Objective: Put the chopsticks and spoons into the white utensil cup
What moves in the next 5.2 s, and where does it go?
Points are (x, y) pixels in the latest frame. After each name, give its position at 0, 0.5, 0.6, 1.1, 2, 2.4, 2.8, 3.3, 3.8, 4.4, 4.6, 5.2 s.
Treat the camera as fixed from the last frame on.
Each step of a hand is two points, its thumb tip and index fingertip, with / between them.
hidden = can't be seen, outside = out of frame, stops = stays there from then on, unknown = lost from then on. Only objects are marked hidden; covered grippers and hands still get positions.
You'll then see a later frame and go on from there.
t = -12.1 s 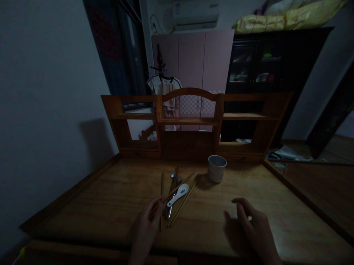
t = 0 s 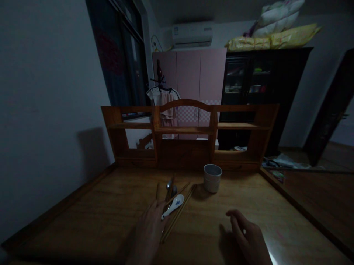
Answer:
white ceramic spoon: (174, 205) (176, 199) (174, 191) (145, 195) stops
bunch of light wooden chopsticks: (180, 211) (180, 211) (180, 211) (180, 211) (180, 211) (180, 211) (180, 211) (187, 199) (186, 201) (186, 202) (184, 193) (168, 199)
dark wooden chopsticks: (170, 191) (170, 191) (170, 191) (170, 191) (167, 197) (159, 196) (157, 197) (185, 198) (186, 201) (186, 202) (184, 193) (168, 200)
left hand: (165, 213)/(168, 206) (167, 202)/(170, 206) (163, 197)/(166, 200) (142, 202)/(144, 202) (165, 209)/(163, 211) (160, 207)/(161, 209) (159, 208)/(159, 212) (183, 217)/(185, 219) (182, 216)/(183, 205) (187, 215)/(190, 206) (188, 205)/(187, 199) (175, 200)/(175, 202)
right hand: (233, 218)/(227, 217) (233, 218)/(227, 217) (233, 218)/(227, 217) (232, 219)/(227, 217) (232, 218)/(227, 217) (233, 218)/(227, 217) (233, 218)/(228, 217) (233, 218)/(228, 216) (233, 218)/(227, 216) (232, 218)/(227, 218) (232, 218)/(227, 218) (217, 211)/(213, 211)

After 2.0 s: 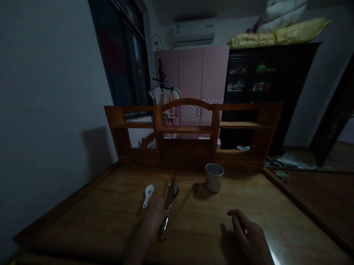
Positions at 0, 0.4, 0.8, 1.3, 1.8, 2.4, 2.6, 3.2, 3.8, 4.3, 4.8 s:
bunch of light wooden chopsticks: (180, 210) (180, 210) (180, 210) (188, 198) (187, 200) (188, 201) (186, 192) (170, 198) (166, 198) (158, 197) (160, 201)
dark wooden chopsticks: (169, 196) (161, 195) (159, 196) (186, 197) (187, 200) (188, 201) (186, 192) (170, 198) (169, 194) (174, 188) (177, 191)
left hand: (167, 207)/(165, 210) (162, 205)/(163, 207) (161, 206)/(161, 210) (184, 216)/(187, 218) (183, 215)/(185, 204) (189, 213)/(191, 205) (190, 204)/(189, 198) (177, 198)/(176, 201) (172, 198)/(178, 196) (164, 196)/(168, 196) (164, 202)/(163, 195)
right hand: (234, 218)/(229, 216) (235, 218)/(229, 217) (235, 218)/(229, 216) (235, 218)/(229, 216) (235, 217)/(229, 216) (234, 218)/(229, 218) (234, 218)/(229, 217) (219, 210)/(214, 210) (171, 183)/(174, 188) (176, 178)/(177, 179) (178, 187)/(179, 189)

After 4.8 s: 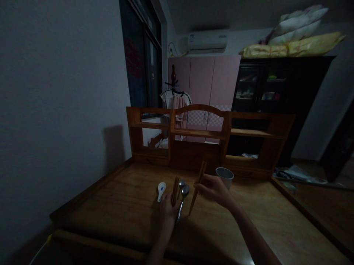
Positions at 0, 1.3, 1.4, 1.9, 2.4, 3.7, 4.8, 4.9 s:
left hand: (177, 198)/(176, 192) (199, 200)/(200, 199) (199, 199)/(201, 198) (199, 200)/(202, 197) (196, 198)/(201, 197) (163, 207)/(162, 209) (169, 204)/(172, 202) (169, 202)/(171, 202)

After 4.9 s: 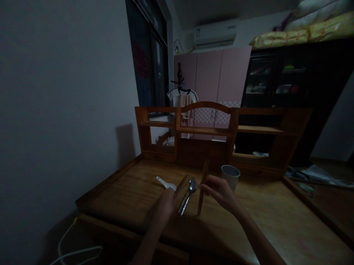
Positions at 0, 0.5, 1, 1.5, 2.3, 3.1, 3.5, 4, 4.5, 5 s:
bunch of light wooden chopsticks: (179, 189) (172, 198) stops
dark wooden chopsticks: (203, 187) (203, 187) (201, 188) (198, 188) (201, 186) (198, 189) (184, 187) (188, 200) (215, 206) (224, 203)
single wooden chopstick: hidden hidden hidden hidden hidden (220, 154) (204, 201) (200, 194) (196, 196) (196, 196)
left hand: (175, 196)/(177, 197) (196, 194)/(197, 193) (200, 206)/(202, 203) (199, 208)/(200, 209) (201, 206)/(201, 211) (200, 209)/(201, 210) (197, 209)/(200, 208) (203, 220)/(207, 223) (210, 219)/(214, 220) (224, 222)/(223, 222)
right hand: (201, 186)/(201, 187) (202, 186)/(201, 187) (200, 189)/(201, 192) (199, 185)/(199, 185) (202, 179)/(204, 182) (233, 138)/(229, 139) (204, 173)/(205, 174) (200, 177)/(200, 175) (231, 192)/(226, 181) (236, 183)/(232, 178)

